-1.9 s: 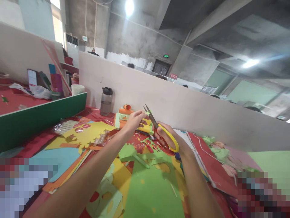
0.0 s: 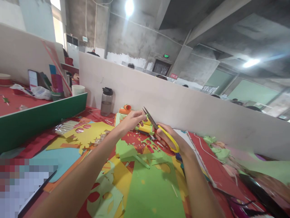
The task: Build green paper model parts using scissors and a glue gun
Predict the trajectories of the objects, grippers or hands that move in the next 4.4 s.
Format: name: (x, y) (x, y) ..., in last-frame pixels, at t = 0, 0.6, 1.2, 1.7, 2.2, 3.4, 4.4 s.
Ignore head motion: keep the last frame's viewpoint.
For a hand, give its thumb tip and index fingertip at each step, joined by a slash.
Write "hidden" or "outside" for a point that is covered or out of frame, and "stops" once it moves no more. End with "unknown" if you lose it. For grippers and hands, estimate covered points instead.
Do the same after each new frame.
yellow and red scissors: (160, 130) (160, 131) (162, 124) (159, 126) (157, 156) (157, 177) (157, 177)
small green paper star: (147, 116) (146, 118) (150, 126) hidden hidden (142, 147) (144, 148)
left hand: (147, 117)/(145, 122) (147, 118)/(143, 123) (151, 125)/(148, 129) (151, 130)/(146, 134) (137, 132)/(131, 134) (144, 149)/(139, 151) (146, 148)/(140, 150)
right hand: (155, 129)/(156, 134) (153, 132)/(158, 135) (152, 125)/(156, 121) (150, 128)/(152, 123) (158, 157)/(155, 151) (143, 147)/(142, 149) (146, 146)/(144, 149)

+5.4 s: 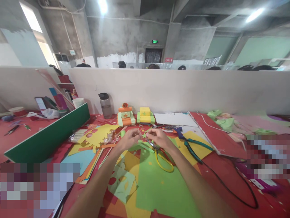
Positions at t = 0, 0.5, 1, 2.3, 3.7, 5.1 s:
blue hot glue gun: (178, 130) (178, 130) (178, 130) (178, 130) (178, 130) (178, 115)
right hand: (146, 134)/(146, 137) (146, 135)/(146, 138) (145, 135)/(147, 139) (145, 135)/(147, 139) (149, 131)/(149, 134) (179, 122)/(179, 122)

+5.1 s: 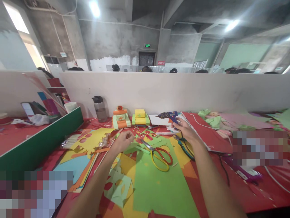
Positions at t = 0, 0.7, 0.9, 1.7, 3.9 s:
small green paper star: (136, 136) (131, 131) (131, 130) (129, 128) hidden
blue hot glue gun: (170, 116) (154, 130) (151, 132) (154, 124) (139, 131)
left hand: (134, 137)/(132, 140) (130, 133)/(130, 134) (130, 133)/(130, 134) (127, 130)/(127, 132) (136, 139)/(137, 140)
right hand: (172, 123)/(172, 122) (149, 133)/(153, 136) (147, 135)/(153, 137) (152, 127)/(155, 132) unknown

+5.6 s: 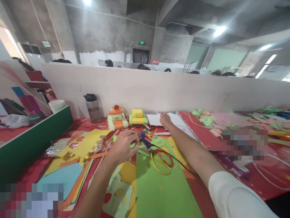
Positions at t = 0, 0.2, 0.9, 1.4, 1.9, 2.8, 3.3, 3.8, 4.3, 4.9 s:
blue hot glue gun: (144, 137) (143, 138) (143, 139) (144, 141) (145, 142) (145, 143) (145, 143) (143, 140) (143, 140) (152, 125)
long translucent glue stick: hidden (177, 117) (180, 127) (178, 126) (177, 128) (176, 130) (174, 129) (175, 135) (173, 135) (193, 130)
left hand: (136, 144)/(138, 146) (136, 144)/(138, 146) (135, 147)/(139, 148) (138, 148)/(141, 149) (138, 148)/(141, 149) (140, 149)/(141, 150) (139, 149)/(140, 149) (136, 146)/(137, 147) (137, 145)/(138, 147) (135, 137)/(136, 139)
right hand: (158, 119)/(160, 116) (158, 111)/(158, 109) (157, 132)/(148, 131) (156, 133)/(148, 134) (158, 135)/(148, 134) (155, 136)/(144, 136) (150, 137)/(145, 137) (149, 142)/(146, 142) (146, 151)/(143, 143) (151, 131)/(151, 133)

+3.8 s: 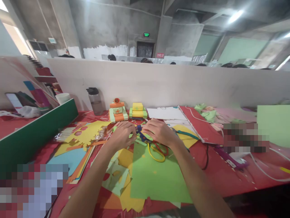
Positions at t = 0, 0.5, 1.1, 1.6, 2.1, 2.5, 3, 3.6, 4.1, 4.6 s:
blue hot glue gun: (140, 130) (140, 130) (148, 116) (153, 121) (149, 127) stops
long translucent glue stick: (170, 125) (169, 126) (187, 120) (200, 142) (197, 153) stops
left hand: (133, 135)/(134, 136) (134, 134)/(134, 135) (131, 126)/(132, 128) (126, 123)/(126, 126) (127, 123)/(128, 125) stops
right hand: (144, 131)/(142, 131) (142, 140)/(141, 133) (147, 121)/(147, 124) (148, 125)/(148, 127) (143, 129)/(150, 133) stops

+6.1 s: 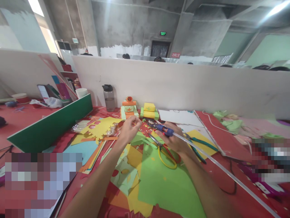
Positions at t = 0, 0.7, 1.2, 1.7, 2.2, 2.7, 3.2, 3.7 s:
long translucent glue stick: (220, 166) (223, 161) (222, 158) (223, 157) (224, 156) stops

